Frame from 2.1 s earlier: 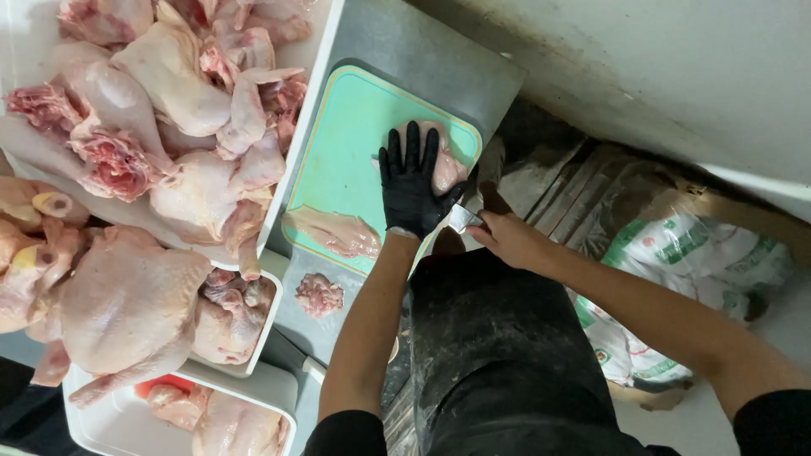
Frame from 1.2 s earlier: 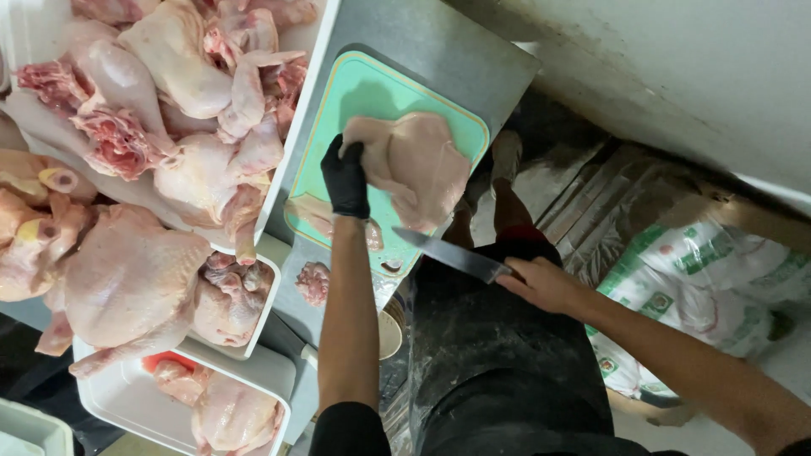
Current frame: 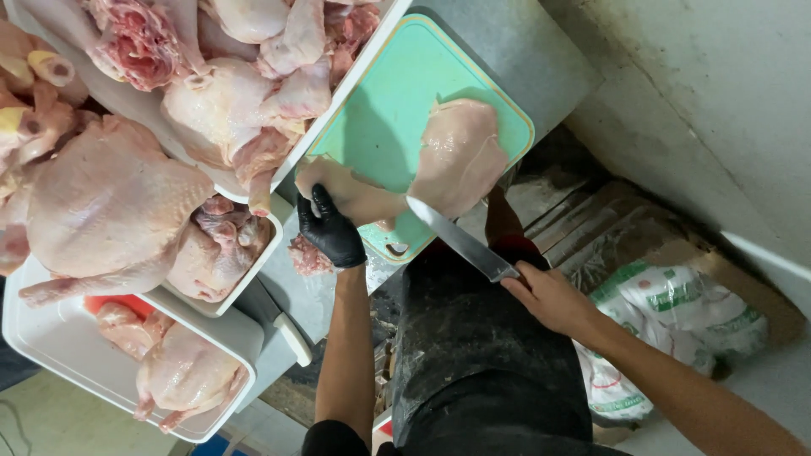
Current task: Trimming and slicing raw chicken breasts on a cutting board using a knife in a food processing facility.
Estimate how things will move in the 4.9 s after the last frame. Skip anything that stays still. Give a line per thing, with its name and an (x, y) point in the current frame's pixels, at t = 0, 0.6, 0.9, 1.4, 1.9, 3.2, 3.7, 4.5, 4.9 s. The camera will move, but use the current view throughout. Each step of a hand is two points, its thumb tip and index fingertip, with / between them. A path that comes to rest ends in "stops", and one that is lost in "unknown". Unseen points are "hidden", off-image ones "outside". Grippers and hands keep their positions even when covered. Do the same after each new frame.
large chef's knife: (466, 247) (453, 256) (516, 160) (529, 155) (503, 125) (498, 200) (485, 188) (473, 235) (467, 259)
thin chicken cutlet: (348, 193) (310, 196) (346, 184) stops
left hand: (314, 183)/(304, 176) (290, 200)/(277, 193) (414, 212)/(397, 177) (493, 161)/(490, 113) (494, 163)/(490, 112) (504, 168)/(491, 108) (480, 188)/(477, 140) (486, 192)/(475, 139) (478, 183)/(475, 138)
right hand: (505, 275)/(518, 291) (492, 275)/(501, 270) (545, 211)/(553, 231) (553, 196)/(559, 223) (520, 158)/(528, 187) (512, 214)/(524, 233) (489, 191)/(505, 218) (491, 250)/(502, 273) (490, 281)/(492, 295)

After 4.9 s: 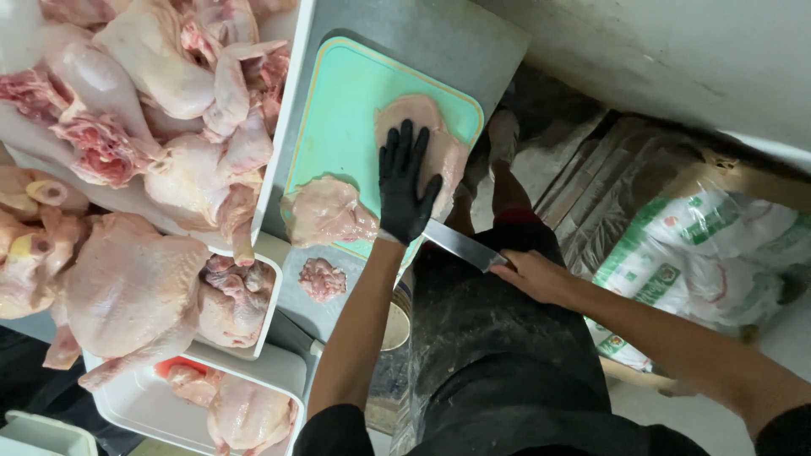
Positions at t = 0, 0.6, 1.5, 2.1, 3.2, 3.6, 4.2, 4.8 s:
large chef's knife: (463, 246) (459, 271) (385, 161) (445, 239) (513, 152) (495, 154) (450, 176) (438, 188)
large pale chicken breast: (427, 149) (427, 149) (427, 149) (427, 149) (427, 187) (422, 157) (430, 134) (430, 134)
thin chicken cutlet: hidden (405, 112) (360, 175) (277, 255) (327, 206) stops
left hand: (443, 172)/(426, 130) (415, 121)/(397, 97) (315, 164)/(307, 155) (237, 272)/(233, 265) (444, 179)/(429, 171) (390, 189)/(390, 185) (428, 166)/(394, 135) (432, 168)/(388, 133)
right hand: (489, 262)/(498, 274) (500, 279)/(513, 281) (418, 203)/(444, 207) (468, 276)/(489, 262) (530, 212)/(528, 239) (517, 215)/(523, 224) (478, 213)/(498, 226) (459, 219)/(475, 231)

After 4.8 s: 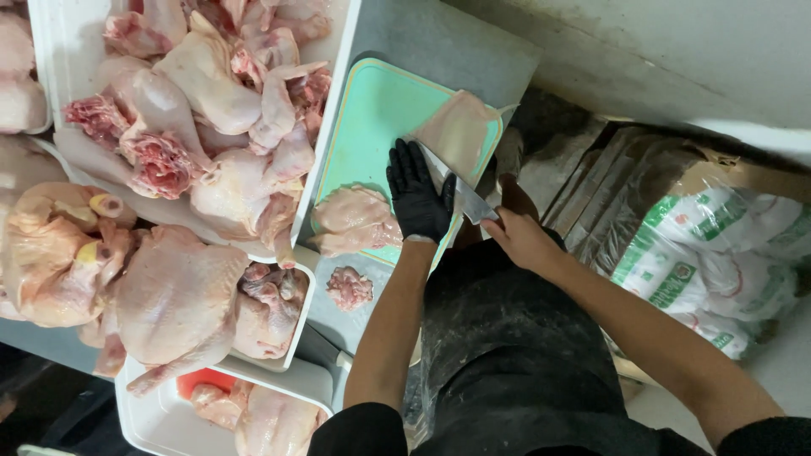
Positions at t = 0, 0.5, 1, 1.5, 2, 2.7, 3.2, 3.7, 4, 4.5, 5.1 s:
large chef's knife: (461, 193) (465, 210) (463, 236) (495, 242) (511, 268) (456, 234) (494, 239) (504, 200) (513, 175) (527, 142) (552, 88)
large pale chicken breast: (454, 139) (454, 139) (454, 139) (454, 139) (454, 139) (454, 139) (454, 139) (454, 139) (454, 139) (454, 139) (476, 120)
thin chicken cutlet: hidden hidden (407, 170) (405, 177) (398, 184) (365, 213) (359, 217) (387, 202) (393, 221) (408, 232) (445, 149)
left hand: (455, 174)/(413, 144) (458, 175)/(411, 143) (431, 187)/(398, 160) (385, 168)/(382, 164) (369, 178)/(366, 174) (349, 219)/(343, 210) (405, 228)/(401, 213) (364, 187)/(371, 170) (374, 222)/(373, 199) (416, 243)/(404, 237) (481, 134)/(468, 107)
right hand: (483, 220)/(497, 232) (467, 220)/(483, 226) (469, 263)/(485, 252) (522, 292)/(539, 277) (556, 315)/(575, 305) (485, 270)/(509, 259) (535, 269)/(558, 258) (553, 235)/(564, 210) (572, 207)/(583, 194) (586, 174)/(600, 168) (607, 121)/(628, 126)

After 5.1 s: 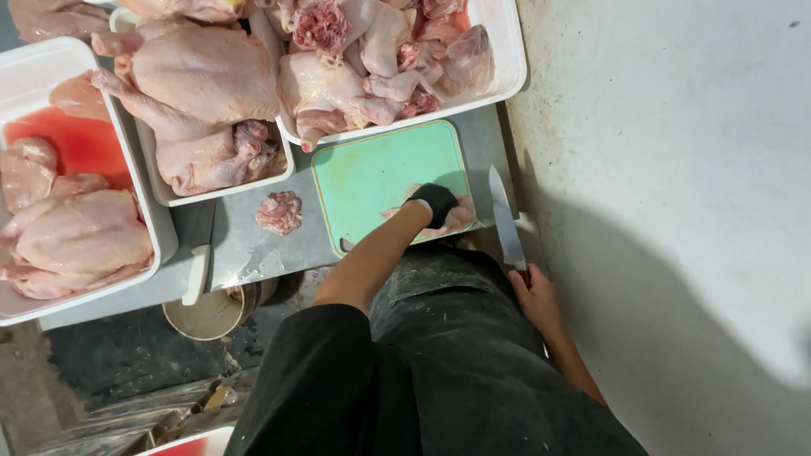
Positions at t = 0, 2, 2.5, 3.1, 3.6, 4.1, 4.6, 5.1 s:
large chef's knife: (507, 231) hidden hidden (408, 246) (448, 237) (475, 240) (461, 231) (466, 240)
glossy pink chicken breast: (79, 96) (121, 106) (84, 109) (10, 132) (376, 193) (405, 193) (398, 193) (392, 200)
left hand: (447, 223)/(453, 205) (160, 125)/(139, 97) (102, 129)/(94, 120) (15, 115)/(20, 113) (380, 192)/(383, 170) (398, 200)/(403, 188) (363, 221)/(395, 189) (333, 233)/(336, 218)

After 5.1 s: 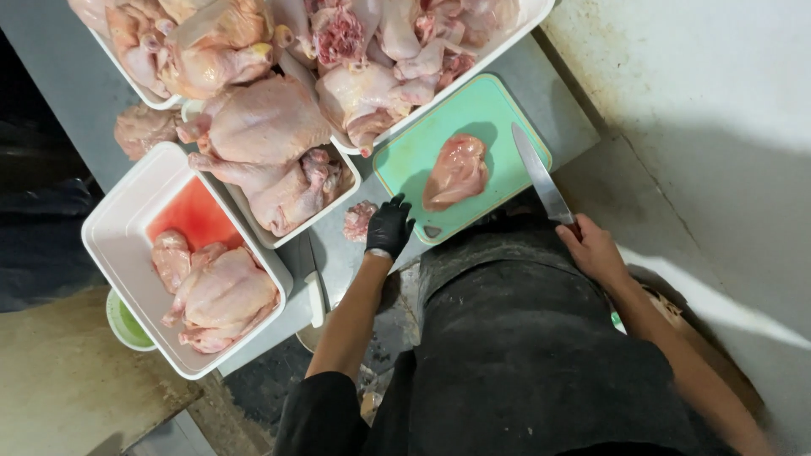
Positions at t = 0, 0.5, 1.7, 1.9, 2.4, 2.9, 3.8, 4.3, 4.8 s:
large chef's knife: (545, 184) (524, 190) (462, 194) (459, 194) (506, 234) (530, 217) (501, 194) (307, 430) (416, 272)
chicken tenderloin strip: hidden hidden (453, 165) (448, 155) (512, 133) stops
left hand: (412, 223)/(410, 208) (453, 166)/(433, 160) (460, 172)/(454, 161) (454, 162)/(447, 153) (482, 134)/(470, 119) (456, 176)/(457, 176) (376, 225)/(373, 214) (437, 213)/(420, 200) (436, 191)/(429, 195)
right hand: (562, 225)/(567, 230) (553, 221)/(565, 233) (476, 202)/(491, 219) (474, 206)/(490, 222) (538, 252)/(553, 265) (564, 235)/(584, 251) (534, 212)/(566, 225) outside/(372, 366) unknown

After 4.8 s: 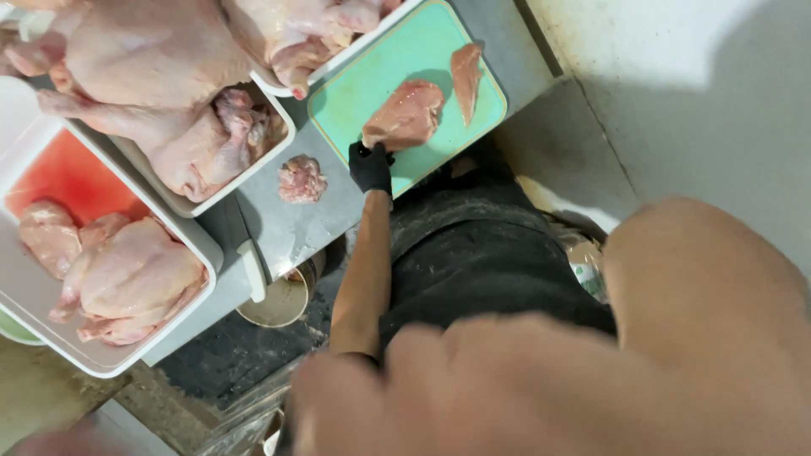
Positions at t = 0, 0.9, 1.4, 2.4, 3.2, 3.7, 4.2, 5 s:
large chef's knife: (377, 241) (426, 144) (442, 150) (506, 130) (524, 99) (499, 118) (488, 128) (486, 154)
glossy pink chicken breast: (405, 115) (405, 115) (405, 115) (408, 111) (391, 87) stops
chicken tenderloin strip: (466, 79) (466, 79) (466, 79) (466, 79) (472, 69) (456, 95) (460, 103) (460, 103)
small chicken fat trimming: hidden (372, 151) (375, 156) (298, 167) stops
left hand: (383, 148)/(376, 153) (381, 154)/(384, 156) (367, 160)/(366, 160) (392, 144)/(388, 123) (467, 87)/(452, 76) (457, 140)/(451, 113) (464, 109)/(443, 86) (462, 113)/(442, 94)

